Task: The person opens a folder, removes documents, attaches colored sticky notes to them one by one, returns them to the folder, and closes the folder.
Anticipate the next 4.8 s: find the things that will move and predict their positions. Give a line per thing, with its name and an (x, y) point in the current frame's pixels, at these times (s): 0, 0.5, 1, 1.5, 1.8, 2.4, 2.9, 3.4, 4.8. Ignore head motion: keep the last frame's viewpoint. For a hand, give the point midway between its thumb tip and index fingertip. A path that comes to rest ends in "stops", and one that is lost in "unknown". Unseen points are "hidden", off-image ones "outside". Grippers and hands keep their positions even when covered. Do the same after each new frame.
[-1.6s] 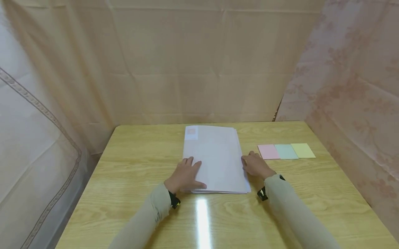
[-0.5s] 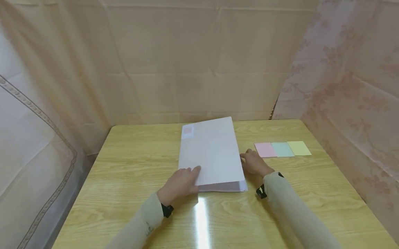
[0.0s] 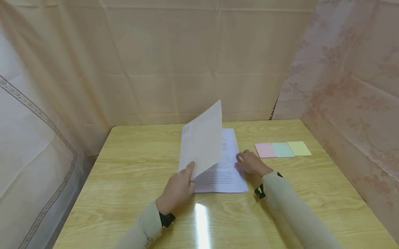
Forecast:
white clip folder: (199, 147) (182, 153) (181, 156) stops
left hand: (192, 172) (179, 167) (161, 160) (122, 153) (123, 158) (163, 172) (166, 168) (177, 156) (187, 158)
right hand: (236, 160) (226, 161) stops

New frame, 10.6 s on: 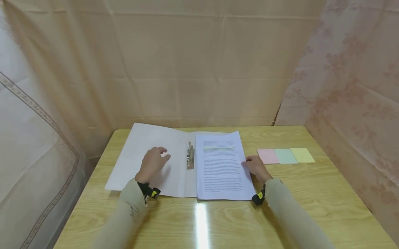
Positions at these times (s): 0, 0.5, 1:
left hand: (169, 154) (140, 152) (125, 159)

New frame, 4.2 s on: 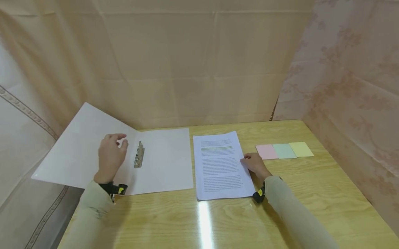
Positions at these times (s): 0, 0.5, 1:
left hand: (125, 138) (162, 151) (181, 157)

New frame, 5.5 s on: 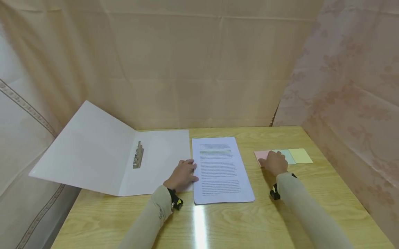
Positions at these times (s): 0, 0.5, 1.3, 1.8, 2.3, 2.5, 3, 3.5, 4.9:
pink sticky note pad: (262, 156) (261, 156) (261, 156) (260, 158) (254, 155) (249, 156) (234, 159) (223, 162) (214, 165)
left hand: (198, 172) (198, 172) (198, 171) (197, 172) (199, 169) (199, 166) (204, 160) stops
right hand: (265, 162) (263, 162) (265, 158) (266, 153) (260, 149) (254, 150) (240, 155) (230, 157) (220, 159)

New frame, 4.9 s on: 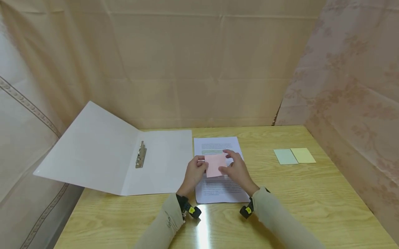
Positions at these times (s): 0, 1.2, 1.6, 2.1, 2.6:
pink sticky note pad: (216, 165) (211, 166) (213, 170) (215, 174) (215, 165)
left hand: (208, 160) (206, 158) (209, 158) (213, 166) (211, 161)
right hand: (222, 159) (213, 168) (219, 164) (222, 162) unknown

